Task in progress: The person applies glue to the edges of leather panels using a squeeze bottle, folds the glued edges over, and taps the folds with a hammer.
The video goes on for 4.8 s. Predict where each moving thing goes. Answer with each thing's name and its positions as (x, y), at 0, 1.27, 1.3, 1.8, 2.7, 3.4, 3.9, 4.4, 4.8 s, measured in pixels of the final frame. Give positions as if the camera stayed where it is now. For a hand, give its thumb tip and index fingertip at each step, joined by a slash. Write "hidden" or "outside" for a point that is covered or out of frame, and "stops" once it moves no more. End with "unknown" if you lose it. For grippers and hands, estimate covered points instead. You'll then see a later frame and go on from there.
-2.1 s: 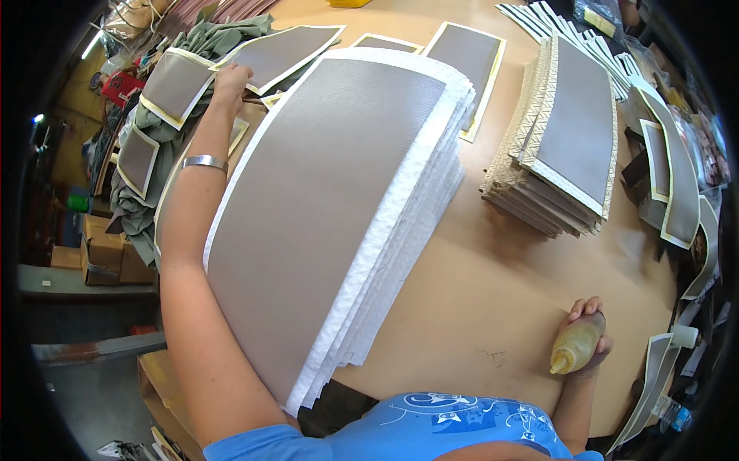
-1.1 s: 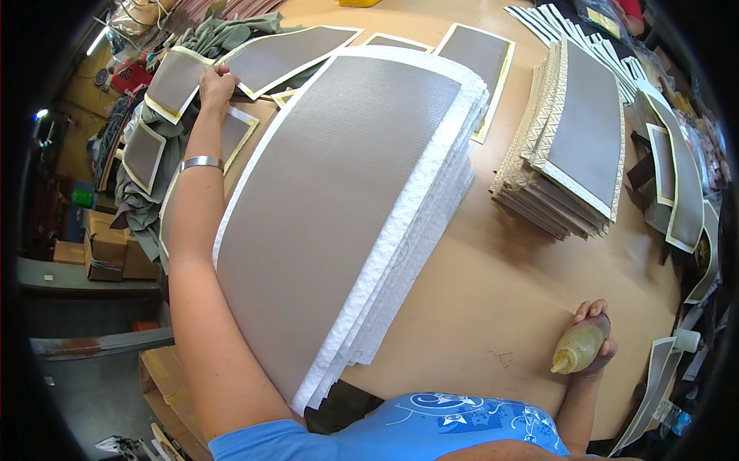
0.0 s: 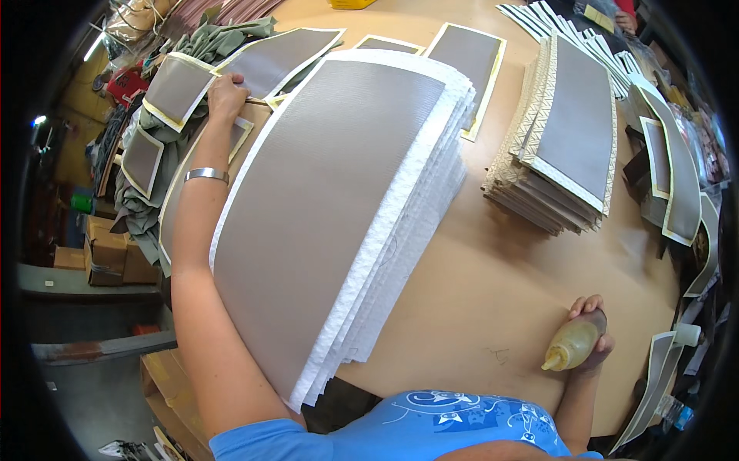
glue squeeze bottle: (574, 341) (571, 328) (571, 327) (635, 280) (645, 301) (634, 303) (631, 313) (629, 319) (625, 322)
grey leather panel with white border: (321, 202) (239, 239) (241, 234) (268, 267) (445, 227) (470, 233) (476, 233) stops
grey leather panel with yellow glued border: (278, 59) (313, 47) (313, 47) (313, 47) hidden hidden hidden hidden hidden
left hand: (242, 91)/(237, 80) (319, 96)/(297, 99) (316, 94)/(293, 100) (579, 370)/(490, 245) (524, 293)/(550, 261) (567, 266)/(565, 259) (581, 261)/(578, 257) (580, 265)/(579, 256) (575, 270)/(575, 262)
right hand: (600, 343)/(590, 306) (600, 335)/(585, 297) (600, 333)/(584, 295) (644, 313)/(630, 291) (650, 331)/(643, 310) (646, 334)/(632, 304) (645, 344)/(647, 321) (641, 344)/(649, 321) (635, 344)/(647, 320)

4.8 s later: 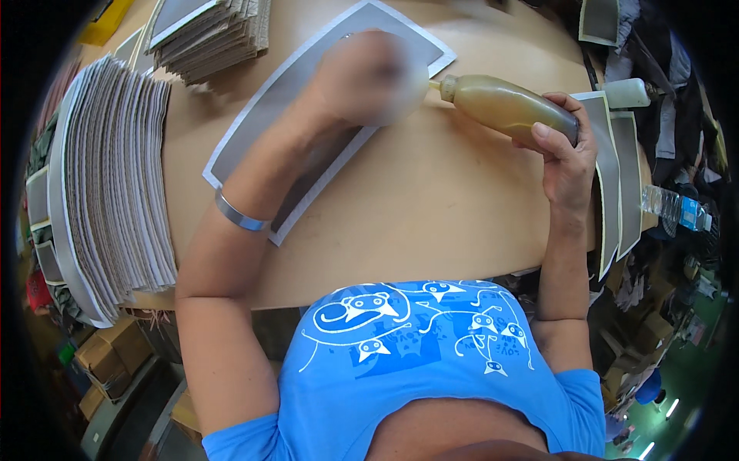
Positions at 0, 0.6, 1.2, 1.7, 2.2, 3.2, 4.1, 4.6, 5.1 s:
glue squeeze bottle: (506, 107) (489, 117) (491, 113) (459, 144) (450, 154) (449, 147) (440, 170) (505, 126) (526, 122)
grey leather panel with white border: (321, 115) (321, 118) (319, 122) (320, 126) (319, 125) (319, 139) (320, 139) (321, 128) (328, 116)
left hand: (390, 82)/(388, 76) (394, 79)/(391, 79) (367, 111)/(362, 104) (366, 104)/(358, 100) (362, 103)/(355, 102) (346, 128)/(338, 127) (343, 128)/(334, 125) (358, 134)/(361, 94) (421, 146)/(418, 72)
right hand: (538, 127)/(543, 95) (505, 139)/(527, 96) (503, 135)/(527, 99) (478, 162)/(505, 123) (463, 183)/(484, 141) (472, 170)/(494, 125) (461, 193)/(481, 149) (549, 143)/(530, 115) (565, 144)/(532, 123)

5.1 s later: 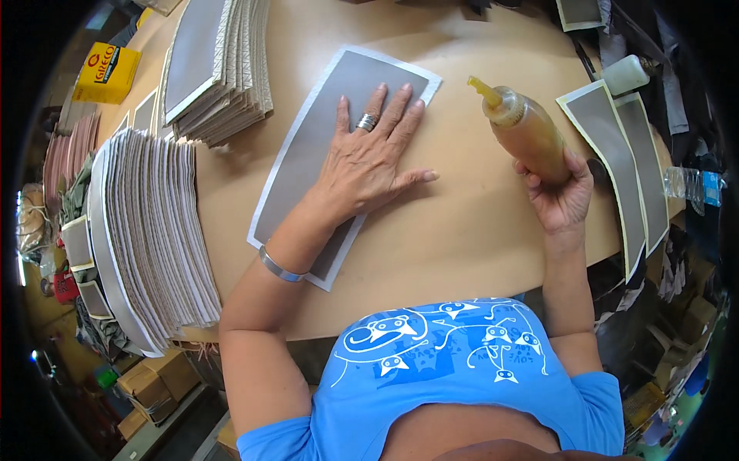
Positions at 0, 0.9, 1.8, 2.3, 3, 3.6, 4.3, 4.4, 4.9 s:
glue squeeze bottle: (527, 133) (526, 129) (543, 178) (532, 185) (528, 198) (526, 217) (575, 182) (575, 168) (556, 154)
grey leather panel with white border: (341, 159) (349, 168) (351, 184) (351, 184) (355, 185) (357, 186) (349, 184) (358, 184) (357, 182)
left hand: (430, 175)/(415, 104) (403, 131)/(413, 120) (435, 182)/(429, 182) (428, 176)/(422, 173) (432, 178)/(425, 175) (436, 177)/(425, 180) (448, 217)/(448, 157) (465, 243)/(473, 186) (380, 199)/(378, 186)
right hand: (568, 146)/(533, 132) (574, 146)/(535, 132) (585, 199)/(578, 157) (557, 202)/(569, 157) (550, 214)/(562, 167) (549, 238)/(561, 194) (601, 194)/(571, 173) (601, 184)/(570, 164) (592, 168)/(557, 149)

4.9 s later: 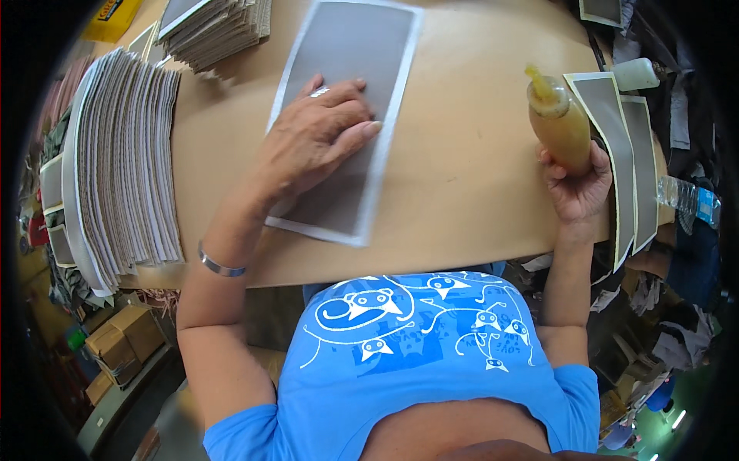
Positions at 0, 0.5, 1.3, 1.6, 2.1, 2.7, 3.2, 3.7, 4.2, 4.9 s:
glue squeeze bottle: (559, 124) (540, 115) (525, 114) (521, 112) (518, 112) (542, 81) (426, 38) (385, 53) (397, 52) (338, 84)
grey leather panel with white border: (344, 118) (328, 119) (326, 121) (324, 119) (328, 118) (343, 126) (318, 142) (291, 145) (278, 157) (266, 172)
left hand: (367, 137)/(365, 125) (368, 118)/(364, 102) (376, 120)/(375, 95) (364, 109)/(372, 91) (382, 89)/(399, 70) (399, 45)/(394, 34) (364, 109)/(369, 83) (340, 128)/(347, 105) (286, 200)/(293, 174) (292, 193)/(292, 182)
right hand: (595, 145)/(561, 120) (582, 135)/(555, 111) (572, 132)/(551, 104) (569, 126)/(547, 98) (567, 128)/(545, 100) (581, 109)/(553, 88) (482, 43)/(446, 39) (451, 52)/(413, 50) (466, 54)/(422, 52) (403, 62)/(356, 73)

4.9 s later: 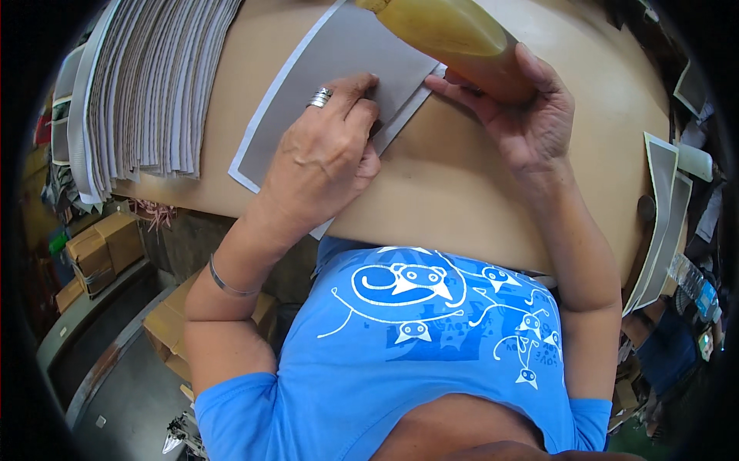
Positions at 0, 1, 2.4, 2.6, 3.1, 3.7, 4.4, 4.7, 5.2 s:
glue squeeze bottle: (456, 40) (484, 43) (464, 40) (446, 33) (444, 34) (437, 39) (497, 30) (586, 67) (556, 84)
grey leather panel with white border: (342, 98) (342, 101) (341, 93) (352, 87) (337, 90) (353, 88) (346, 86) (355, 85) (357, 86)
left hand: (361, 131)/(367, 119) (353, 135)/(355, 125) (374, 120)/(386, 101) (381, 95)/(382, 85) (364, 88)/(364, 86) (386, 86)/(381, 78) (380, 85)/(397, 66) (408, 83)/(433, 64) (418, 73)/(434, 46)
right hand: (535, 53)/(476, 39) (558, 67)/(504, 49) (538, 61)/(495, 45) (519, 49)/(479, 37) (518, 48)/(479, 32) (513, 53)/(472, 40) (568, 60)/(520, 36) (638, 105)/(620, 73) (590, 108)/(596, 77)

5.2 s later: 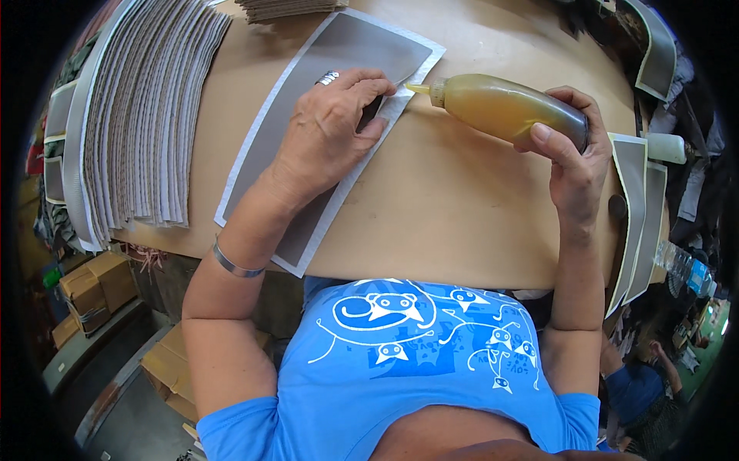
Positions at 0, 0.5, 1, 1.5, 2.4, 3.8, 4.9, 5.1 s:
glue squeeze bottle: (506, 108) (504, 106) (491, 122) (508, 104) (469, 161) (425, 208) (449, 193) (442, 198)
grey leather panel with white border: (323, 136) (325, 134) (325, 135) (325, 135) (328, 143) (315, 148) (310, 153) (309, 155)
left hand: (377, 117)/(390, 89) (379, 118)/(392, 91) (379, 119)/(388, 92) (377, 119)/(389, 93) (369, 112)/(392, 90) (376, 111)/(390, 89) (322, 190)/(313, 184) (317, 188)/(308, 184)
right hand: (540, 126)/(547, 93) (525, 126)/(550, 94) (510, 142)/(536, 106) (524, 126)/(550, 99) (487, 186)/(515, 141) (450, 241)/(468, 180) (490, 205)/(488, 160) (482, 212)/(486, 164)

